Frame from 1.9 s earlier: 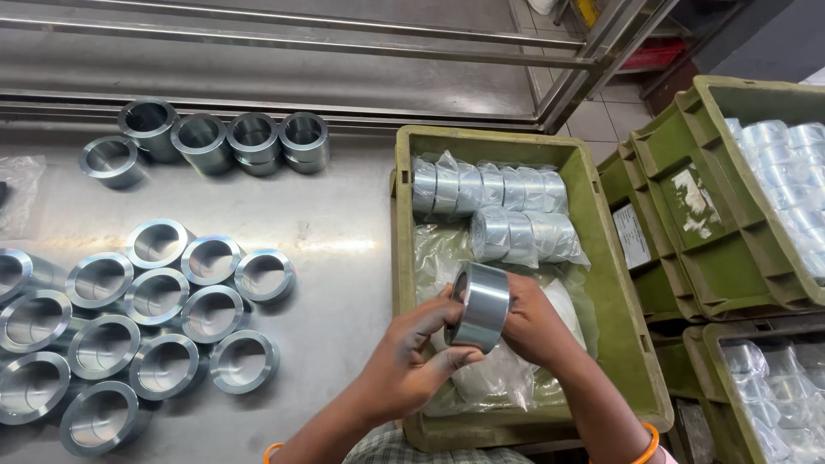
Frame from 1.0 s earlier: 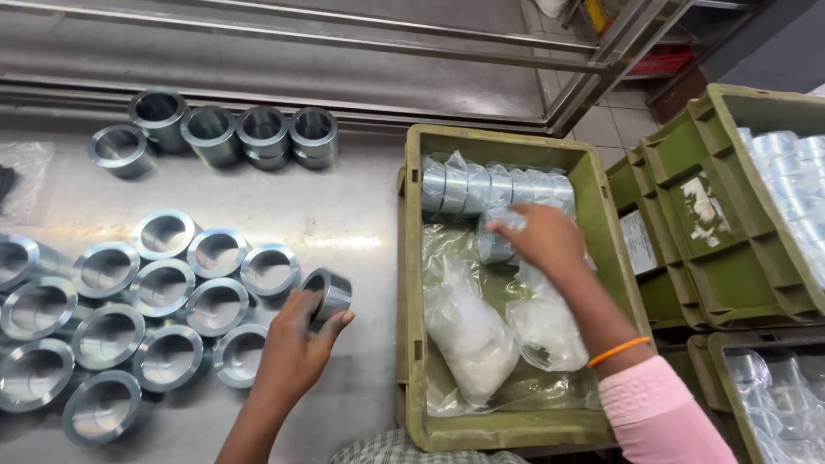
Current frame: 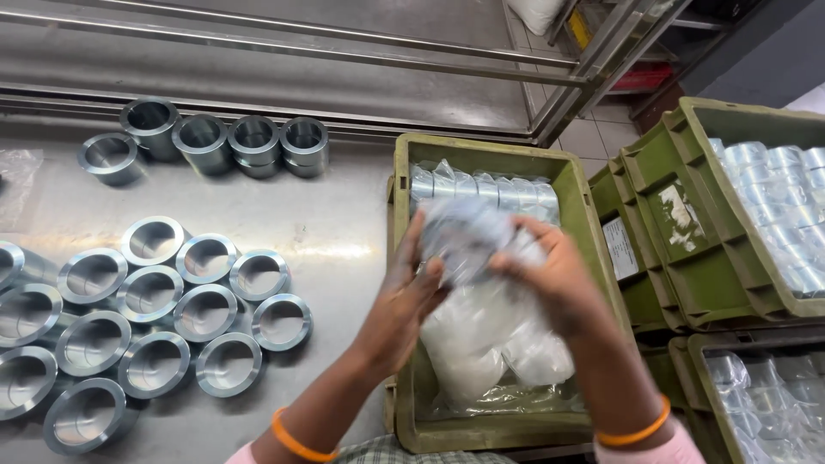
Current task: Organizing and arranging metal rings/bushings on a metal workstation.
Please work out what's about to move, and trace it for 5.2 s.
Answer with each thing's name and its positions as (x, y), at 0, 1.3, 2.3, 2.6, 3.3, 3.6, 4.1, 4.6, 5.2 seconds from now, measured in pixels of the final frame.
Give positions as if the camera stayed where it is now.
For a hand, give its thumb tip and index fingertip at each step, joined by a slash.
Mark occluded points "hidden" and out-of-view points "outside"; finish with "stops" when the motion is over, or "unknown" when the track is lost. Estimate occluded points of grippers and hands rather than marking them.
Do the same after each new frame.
shiny metal ring: (462, 240) (430, 272) (484, 297) (469, 282) (269, 195) (268, 203) (259, 231) stops
shiny metal ring: (526, 244) (526, 244) (526, 244) (526, 244) (500, 224) (500, 228) (500, 205) (496, 264) (464, 247)
left hand: (440, 263)/(420, 212) (438, 283)/(422, 262) (478, 354)/(478, 323) (466, 332)/(463, 293) (294, 212)/(281, 202) (286, 223)/(279, 216) (395, 239)/(396, 207) (423, 261)/(459, 234) (425, 253)/(435, 228)
right hand: (490, 266)/(486, 236) (645, 270)/(677, 252) (475, 294)/(474, 259) (476, 288)/(478, 245) (493, 245)/(489, 212) (488, 252)/(493, 206) (513, 210)/(496, 207) (462, 311)/(469, 280) (556, 289)/(570, 285)

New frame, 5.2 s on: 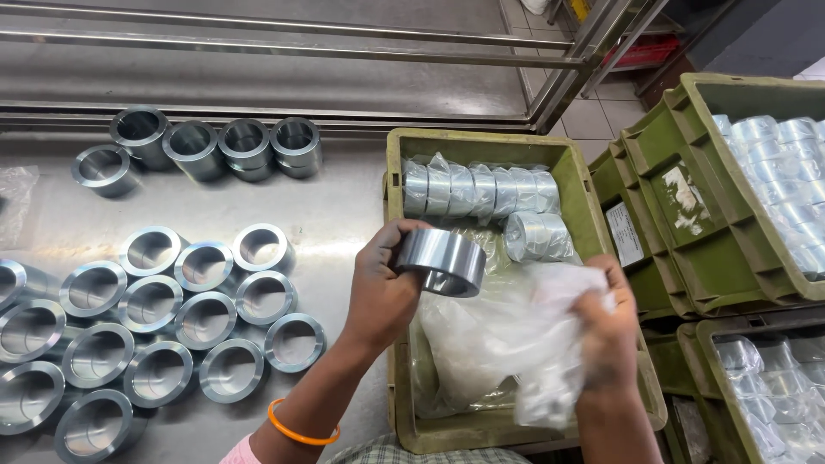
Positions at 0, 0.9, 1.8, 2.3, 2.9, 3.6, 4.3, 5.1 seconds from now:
shiny metal ring: (441, 260) (501, 295) (211, 224) (137, 179) (113, 159) (104, 144) stops
shiny metal ring: (526, 237) (526, 237) (526, 237) (526, 237) (507, 232) (531, 238) (495, 329) (516, 309)
left hand: (428, 264)/(437, 239) (490, 345)/(493, 318) (236, 242)/(215, 221) (153, 205)/(152, 193) (149, 171)/(126, 148) (478, 248)/(478, 223) (452, 277)/(487, 259) (483, 307)/(492, 274)
right hand: (566, 300)/(580, 296) (506, 293)/(508, 264) (594, 281)/(609, 256) (555, 290)/(581, 255) (540, 271)/(540, 237) (529, 259)/(535, 237) (484, 383)/(477, 349) (592, 328)/(606, 293)

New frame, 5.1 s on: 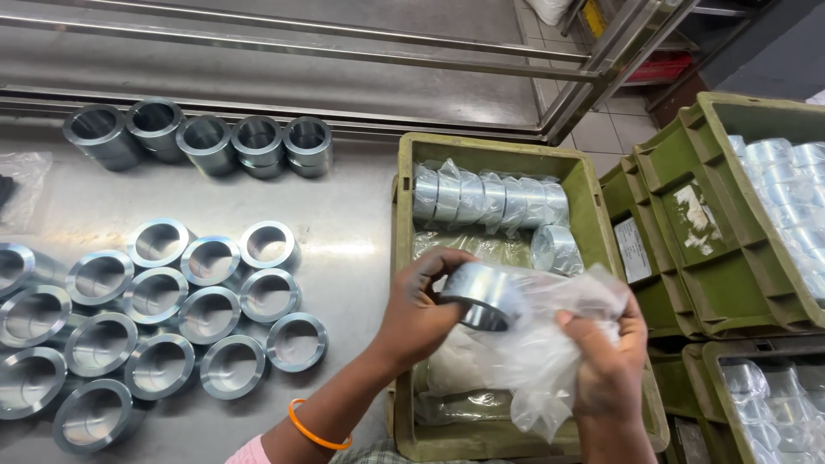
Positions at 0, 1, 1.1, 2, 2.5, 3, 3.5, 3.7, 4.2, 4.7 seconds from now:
shiny metal ring: (481, 296) (261, 282) (248, 272) (141, 217) stops
shiny metal ring: (554, 250) (554, 250) (554, 250) (543, 232) (467, 282) (461, 323) (469, 341) (456, 338) (445, 301) (472, 313)
bunch of clear plastic wrappers: (561, 345) (588, 329) (588, 327) (543, 354) (505, 376) (486, 402) (497, 413) (498, 394) (508, 391) (497, 400)
left hand: (465, 300)/(474, 267) (246, 243)/(288, 231) (229, 234)/(272, 221) (231, 169)/(207, 141) (464, 295)/(466, 246) (423, 281)/(470, 282) (472, 328)/(478, 314) (463, 328)/(465, 307) (443, 299)/(444, 280) (489, 368)/(492, 336)
right hand: (570, 320)/(585, 286) (606, 301)/(624, 278) (614, 308)/(636, 284) (550, 240)/(567, 213) (473, 343)/(477, 275) (460, 370)/(471, 325) (462, 396)/(471, 377) (495, 388)/(501, 384) (505, 341)/(496, 316) (488, 313)/(464, 305)

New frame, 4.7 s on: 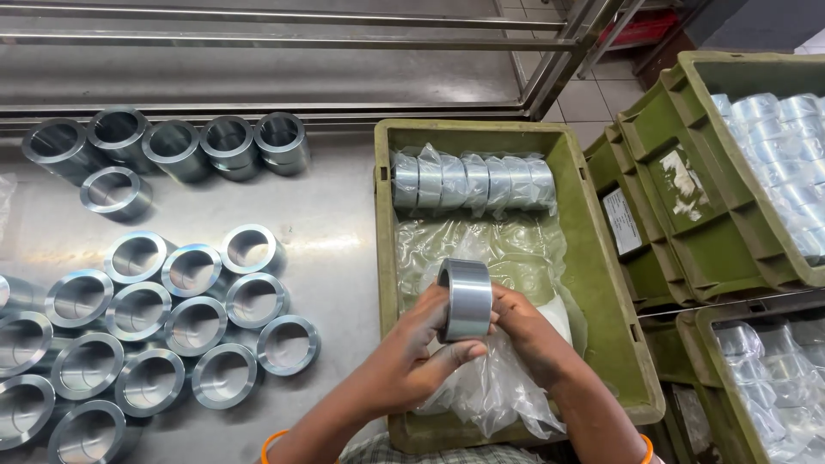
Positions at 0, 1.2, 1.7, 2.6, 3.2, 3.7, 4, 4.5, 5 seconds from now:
shiny metal ring: (465, 299) (455, 305) (325, 239) (334, 279) (332, 289) stops
shiny metal ring: (406, 180) (406, 180) (406, 180) (416, 203) (400, 226) (465, 217) (470, 234) (459, 230) (444, 216)
bunch of clear plastic wrappers: (496, 387) (494, 304) (529, 259) (468, 264) (468, 257) (503, 300) (501, 318) (526, 273) (583, 305)
left hand: (483, 354)/(486, 321) (457, 355)/(464, 313) (343, 253)/(331, 246) (354, 294)/(336, 300) (401, 210)/(407, 196) (454, 221)/(465, 193) (446, 234)/(478, 192) (455, 239)/(472, 220) (468, 233)/(450, 211)
right hand: (485, 300)/(461, 292) (477, 305)/(479, 274) (488, 211)/(497, 204) (429, 212)/(455, 204) (431, 212)/(434, 208) (474, 271)/(472, 219) (485, 291)/(477, 253) (512, 246)/(524, 254) (595, 248)/(581, 213)

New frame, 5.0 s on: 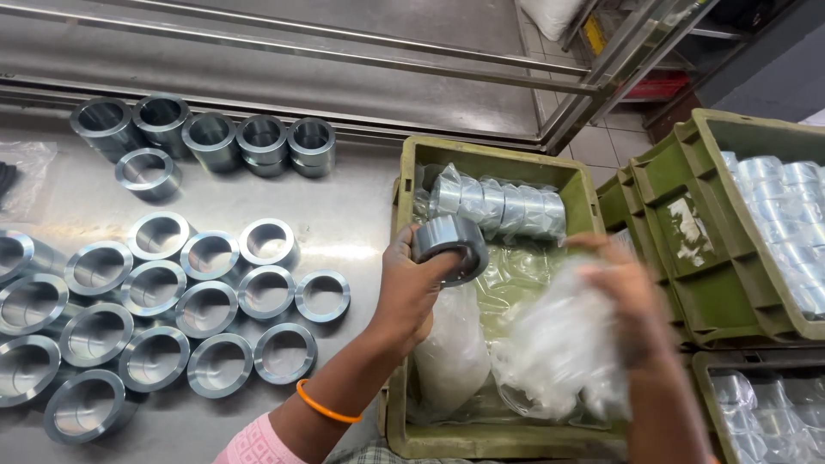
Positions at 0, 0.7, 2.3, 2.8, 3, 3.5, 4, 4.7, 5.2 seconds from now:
shiny metal ring: (450, 249) (493, 310) (71, 424) (83, 415) (80, 396) outside hidden hidden hidden
shiny metal ring: (446, 195) (446, 195) (446, 195) (446, 195) (446, 195) (446, 195) (462, 202) (593, 206) (598, 203)
bunch of clear plastic wrappers: (567, 335) (522, 372) hidden hidden hidden (547, 288) (503, 247) (592, 264) (572, 295)
left hand: (462, 255)/(446, 230) (483, 358)/(487, 335) (84, 422)/(83, 431) (114, 432)/(103, 414) (110, 410)/(103, 391) (76, 358)/(50, 356) (277, 321)/(253, 285) (516, 227)/(498, 207) (539, 225)/(525, 196)
right hand: (584, 281)/(572, 245) (500, 303)/(499, 276) unknown

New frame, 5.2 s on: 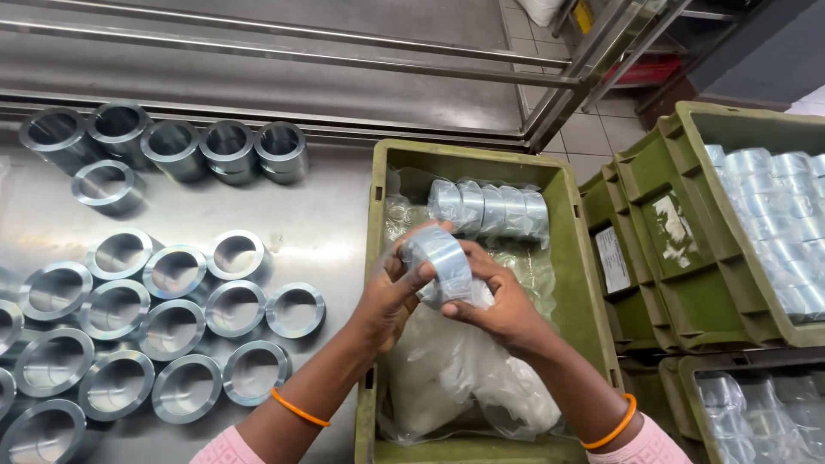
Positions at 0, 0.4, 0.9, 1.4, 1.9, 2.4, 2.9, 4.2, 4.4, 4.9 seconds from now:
shiny metal ring: (438, 264) (428, 284) (432, 260) (326, 213) (308, 247) (311, 229) (312, 234) (303, 230) stops
bunch of clear plastic wrappers: (470, 345) (462, 351) (492, 290) (566, 236) (559, 238) (547, 241) (539, 242) (539, 357) (529, 358) (513, 360)
clear plastic bag: hidden hidden hidden hidden hidden hidden hidden (419, 204) (415, 208) (421, 223)
left hand: (429, 266)/(435, 226) (408, 250)/(448, 239) (434, 269)/(433, 243) (317, 217)/(315, 223) (278, 225)/(311, 221) (333, 246)/(323, 242) (348, 243)/(335, 238) (388, 191)/(381, 174) (384, 194)/(376, 173) (395, 204)/(388, 177)
right hand: (442, 316)/(434, 270) (439, 324)/(430, 277) (497, 257)/(509, 255) (596, 221)/(599, 198) (581, 221)/(587, 199) (566, 227)/(576, 206) (571, 246)/(577, 223) (477, 381)/(496, 373) (478, 422)/(508, 410) (488, 425)/(510, 404)

